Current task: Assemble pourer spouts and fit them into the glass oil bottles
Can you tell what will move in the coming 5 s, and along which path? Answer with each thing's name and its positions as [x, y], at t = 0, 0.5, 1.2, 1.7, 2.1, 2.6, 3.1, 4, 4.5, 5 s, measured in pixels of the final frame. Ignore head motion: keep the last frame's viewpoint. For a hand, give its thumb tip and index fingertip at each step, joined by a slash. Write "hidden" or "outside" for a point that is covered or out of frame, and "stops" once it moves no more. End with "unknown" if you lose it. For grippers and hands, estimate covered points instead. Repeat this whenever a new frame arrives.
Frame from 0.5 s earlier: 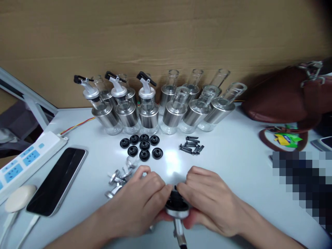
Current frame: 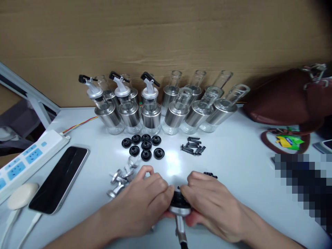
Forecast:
silver pourer spout with black stopper: [179, 209] [180, 203] [173, 192] [172, 197] [172, 194] [169, 169] [185, 185] [175, 189] [177, 189] [172, 185]
left hand: [175, 206]/[177, 191] [171, 201]/[175, 187] [160, 182]/[171, 192] [164, 189]/[175, 186] [168, 186]/[173, 180] [164, 184]/[170, 175] [167, 187]/[178, 186] [169, 195]/[176, 191] [177, 199]/[179, 189] [169, 192]/[175, 189]
right hand: [188, 223]/[186, 213] [189, 212]/[171, 190] [181, 192]/[176, 193] [175, 214]/[181, 208] [176, 210]/[176, 197] [184, 179]/[180, 173] [189, 171]/[183, 168] [202, 154]/[200, 158] [199, 152]/[196, 151] [202, 149]/[201, 153]

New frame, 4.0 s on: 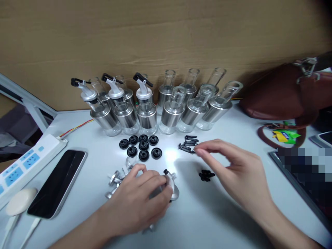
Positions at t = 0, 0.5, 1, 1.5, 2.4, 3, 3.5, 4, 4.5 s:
silver pourer spout with black stopper: [172, 189] [172, 188] [168, 184] [174, 195] [181, 200] [181, 198] [172, 189] [172, 189] [173, 194]
black lever cap: [195, 149] [196, 148] [197, 147] [186, 184] [183, 174] [181, 176] [174, 167] [168, 167] [170, 172]
left hand: [166, 195]/[173, 191] [173, 198]/[175, 189] [165, 192]/[171, 188] [172, 200]/[172, 201] [175, 212]/[189, 204] [171, 205]/[183, 196] [164, 199]/[174, 186] [162, 198]/[171, 185] [167, 204]/[178, 188]
right hand: [197, 152]/[195, 156] [196, 150]/[193, 149] [198, 147]/[197, 152] [187, 176]/[185, 181] [180, 175]/[178, 170] [180, 176]/[171, 168] [181, 176]/[171, 165] [173, 209]/[166, 162] [174, 209]/[169, 174]

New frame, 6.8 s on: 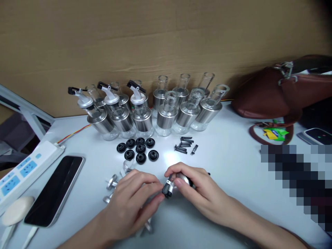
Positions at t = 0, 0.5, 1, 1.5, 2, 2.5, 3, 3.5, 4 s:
silver pourer spout with black stopper: [180, 183] [182, 183] [183, 193] [184, 188] [185, 190] [186, 197] [190, 203] [179, 191] [178, 194]
black lever cap: [168, 186] [165, 185] [166, 183] [166, 179] [167, 182] [166, 188] [168, 191] [162, 175] [161, 177]
left hand: [159, 193]/[163, 190] [158, 193]/[162, 185] [155, 185]/[165, 180] [154, 183]/[160, 187] [156, 183]/[163, 184] [154, 185]/[163, 186] [154, 183]/[162, 188] [150, 179]/[156, 183] [150, 177]/[156, 181]
right hand: [171, 178]/[165, 179] [173, 181]/[171, 182] [170, 192]/[168, 186] [169, 188]/[166, 178] [167, 187]/[166, 181] [165, 187]/[169, 187] [168, 182]/[171, 187] [170, 199]/[163, 180] [168, 204]/[164, 184]

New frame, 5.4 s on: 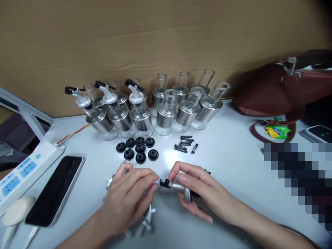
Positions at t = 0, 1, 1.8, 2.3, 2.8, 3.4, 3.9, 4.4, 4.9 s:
silver pourer spout with black stopper: [185, 192] [185, 190] [184, 192] [181, 194] [184, 200] [186, 206] [185, 207] [180, 209] [180, 205]
black lever cap: [164, 184] [166, 194] [165, 181] [164, 185] [163, 187] [164, 186] [164, 185] [163, 187] [162, 183]
left hand: [151, 181]/[159, 180] [153, 186]/[162, 189] [148, 182]/[157, 184] [158, 188]/[156, 191] [158, 190]/[154, 197] [158, 190]/[154, 194] [150, 186]/[154, 192] [148, 190]/[152, 197] [153, 185]/[152, 186]
right hand: [172, 172]/[172, 185] [171, 167]/[174, 185] [176, 181]/[182, 192] [173, 190]/[179, 196] [173, 200]/[179, 202] [175, 211]/[179, 208] [173, 215]/[175, 207] [170, 218]/[172, 211] [170, 217]/[168, 201]

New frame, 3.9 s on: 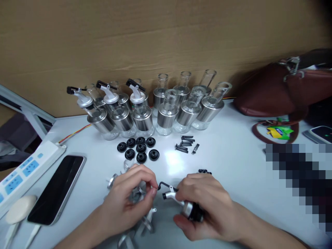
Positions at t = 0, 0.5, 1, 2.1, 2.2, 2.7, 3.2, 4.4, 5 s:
silver pourer spout with black stopper: [186, 207] [181, 209] [180, 204] [181, 198] [181, 196] [233, 218] hidden hidden hidden
black lever cap: [165, 185] [163, 187] [163, 183] [165, 191] [165, 189] [203, 200] hidden hidden hidden
left hand: [151, 185]/[155, 192] [148, 189]/[152, 196] [154, 185]/[153, 186] [165, 200]/[159, 197] [163, 198]/[160, 196] [168, 135]/[172, 106] [172, 116]/[179, 109] unknown
right hand: [174, 214]/[176, 206] [171, 218]/[173, 211] [170, 216]/[169, 201] [169, 225]/[167, 187] [168, 220]/[169, 185] [189, 180]/[200, 183] [242, 182]/[229, 182] unknown

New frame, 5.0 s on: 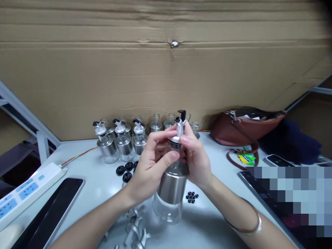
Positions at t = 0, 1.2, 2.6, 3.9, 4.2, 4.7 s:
silver pourer spout with black stopper: [176, 139] [175, 128] [164, 130] [157, 131] stops
black lever cap: [183, 114] [177, 108] [163, 123] [157, 125] stops
glass oil bottle with steel sleeve: [172, 185] [170, 176] [160, 145] [153, 147] stops
bunch of silver spout bodies: [132, 227] [132, 227] [132, 227] [110, 222] [111, 217] [117, 213]
left hand: [179, 150]/[178, 132] [168, 137]/[164, 128] [121, 111]/[104, 102] [129, 144]/[135, 133] [131, 148]/[135, 135] [139, 172]/[145, 160]
right hand: [174, 136]/[173, 134] [158, 148]/[176, 129] [157, 133]/[159, 122] outside/[101, 212] [103, 242]/[107, 205] [126, 244]/[133, 226]

